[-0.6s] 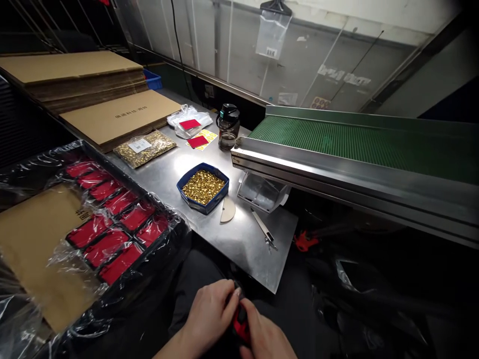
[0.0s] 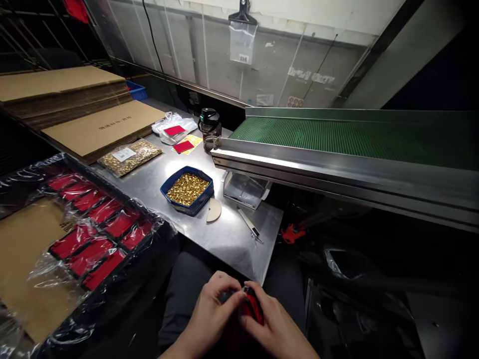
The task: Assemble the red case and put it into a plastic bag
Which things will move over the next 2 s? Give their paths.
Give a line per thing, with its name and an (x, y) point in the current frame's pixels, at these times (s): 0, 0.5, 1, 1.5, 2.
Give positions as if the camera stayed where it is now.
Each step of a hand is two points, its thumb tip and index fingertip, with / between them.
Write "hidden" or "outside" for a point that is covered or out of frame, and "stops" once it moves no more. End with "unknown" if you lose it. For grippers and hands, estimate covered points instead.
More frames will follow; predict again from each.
red case in clear plastic bag: (251, 309) (225, 320) (216, 321) (228, 310) (246, 285)
left hand: (245, 295)/(245, 304) (226, 304)/(229, 288) (216, 298)/(221, 287) (220, 305)/(222, 303) (241, 276)/(248, 263)
right hand: (246, 321)/(240, 288) (248, 321)/(249, 303) (235, 326)/(239, 328) (240, 336)/(241, 347) (270, 296)/(266, 310)

